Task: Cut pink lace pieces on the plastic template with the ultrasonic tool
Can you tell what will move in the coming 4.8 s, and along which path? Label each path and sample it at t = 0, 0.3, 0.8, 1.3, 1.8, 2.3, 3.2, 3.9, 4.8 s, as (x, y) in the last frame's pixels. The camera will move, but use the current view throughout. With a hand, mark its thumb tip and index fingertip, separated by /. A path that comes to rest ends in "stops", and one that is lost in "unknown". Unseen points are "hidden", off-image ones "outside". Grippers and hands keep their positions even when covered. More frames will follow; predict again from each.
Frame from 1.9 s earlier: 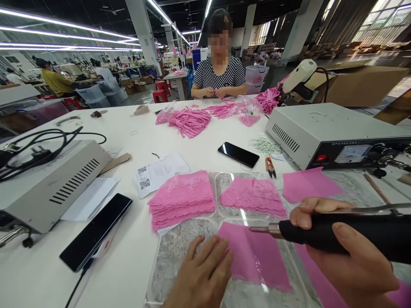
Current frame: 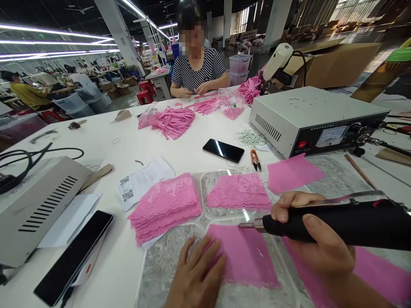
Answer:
black ultrasonic hand tool: (334, 224) (338, 222) (372, 223) (386, 222) (389, 235) (387, 232) outside outside outside
left hand: (218, 269)/(225, 258) (218, 268)/(225, 258) (243, 282)/(247, 272) (250, 289)/(255, 280) (258, 299)/(260, 290) (257, 300)/(259, 289) (257, 301)/(261, 290) outside/(317, 296) outside/(321, 305)
right hand: (305, 214)/(298, 208) (299, 211)/(294, 210) (348, 210)/(340, 210) (338, 209)/(336, 208) (373, 229)/(356, 224) (363, 227)/(351, 223) (410, 246)/(378, 237) outside/(400, 220) outside

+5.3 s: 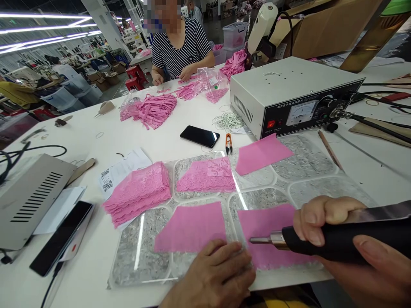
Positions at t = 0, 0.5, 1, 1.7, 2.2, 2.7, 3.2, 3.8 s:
black ultrasonic hand tool: (344, 240) (347, 247) (367, 218) (400, 212) (404, 214) (405, 214) outside outside
left hand: (256, 289)/(256, 271) (257, 290)/(257, 272) (244, 252)/(249, 234) (243, 249)/(249, 233) (245, 248)/(250, 234) (248, 250)/(250, 233) (247, 249)/(250, 234) (239, 245)/(246, 232)
right hand: (358, 232)/(337, 225) (352, 246)/(331, 240) (376, 209)/(362, 207) outside/(398, 198) outside/(401, 202) outside/(402, 205) outside outside

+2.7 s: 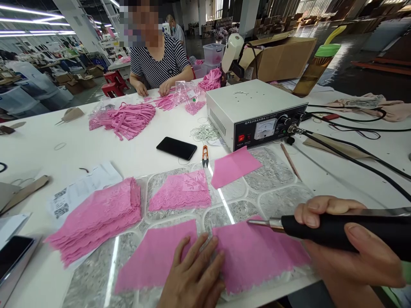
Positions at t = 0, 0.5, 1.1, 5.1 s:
black ultrasonic hand tool: (340, 229) (361, 229) (374, 230) (299, 216)
pink lined lace panel: (257, 253) (257, 253) (257, 253) (181, 258)
left hand: (221, 275)/(224, 254) (221, 274)/(224, 255) (214, 269)/(221, 253) (135, 263)/(141, 260)
right hand: (346, 225)/(338, 220) (381, 224)/(373, 218) (380, 220)/(365, 213) outside/(234, 303)

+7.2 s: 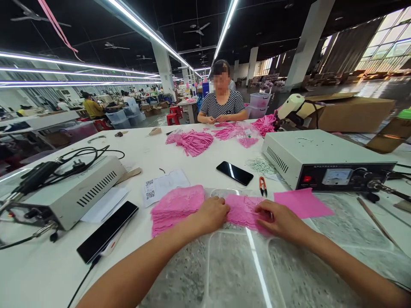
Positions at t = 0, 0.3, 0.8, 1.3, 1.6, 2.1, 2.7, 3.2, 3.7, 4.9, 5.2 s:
pink lace piece: (244, 210) (248, 211) (245, 210) (247, 208) (237, 245) (230, 248) (230, 248) (230, 248) (230, 248) (230, 248) (241, 254)
pink lace piece: hidden hidden hidden hidden (246, 210) (238, 209) (239, 210) (239, 209) (244, 210) (332, 270) (316, 270)
left hand: (229, 218)/(227, 215) (228, 217)/(227, 210) (228, 215)/(226, 208) (221, 213)/(223, 217) (205, 257)/(203, 262) (227, 217)/(225, 214) (230, 218)/(226, 212) (225, 213)/(223, 207) (228, 202)/(231, 205) (264, 262)/(271, 262) (230, 281)/(241, 256)
right hand: (258, 219)/(257, 216) (262, 211)/(262, 213) (256, 211)/(257, 213) (262, 219)/(255, 221) (268, 266)/(255, 273) (244, 218)/(246, 222) (239, 215)/(250, 222) (240, 215)/(249, 221) (228, 204)/(231, 202) (358, 277)/(345, 266) (329, 283)/(313, 271)

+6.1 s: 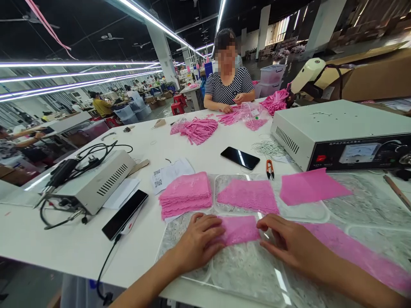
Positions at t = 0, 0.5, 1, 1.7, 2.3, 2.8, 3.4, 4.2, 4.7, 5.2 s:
pink lace piece: (232, 230) (229, 231) (228, 231) (239, 246) (231, 241) stops
plain pink lining piece: (312, 187) (312, 187) (312, 187) (312, 187) (311, 182) (310, 180) (311, 179) (312, 179) (310, 181) (294, 215)
left hand: (224, 244)/(227, 234) (218, 260)/(223, 240) (216, 266)/(224, 248) (222, 276)/(227, 247) (245, 215)/(252, 211) (286, 195)/(289, 194) (290, 193)/(291, 194) (298, 187)/(292, 185) (297, 185)/(294, 185) (274, 214)/(279, 217)
right hand: (263, 238)/(259, 233) (249, 226)/(246, 233) (247, 224)/(243, 230) (283, 271)/(264, 271) (288, 195)/(294, 198) (288, 193)/(290, 194) (288, 191)/(290, 192) (292, 187)/(293, 190) (299, 182)/(300, 188) (296, 220)/(290, 222)

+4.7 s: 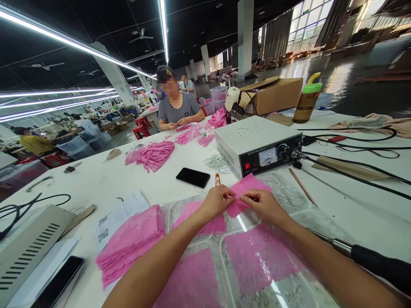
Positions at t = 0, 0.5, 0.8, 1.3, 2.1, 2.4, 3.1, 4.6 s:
plain pink lining piece: (246, 191) (213, 246) (170, 302) outside outside outside outside outside
left hand: (236, 198)/(235, 198) (212, 244)/(216, 245) outside outside outside outside outside outside
right hand: (236, 196)/(240, 200) (221, 249)/(219, 251) (220, 284)/(214, 289) (216, 305)/(216, 306) (225, 305)/outside (225, 303)/outside outside outside

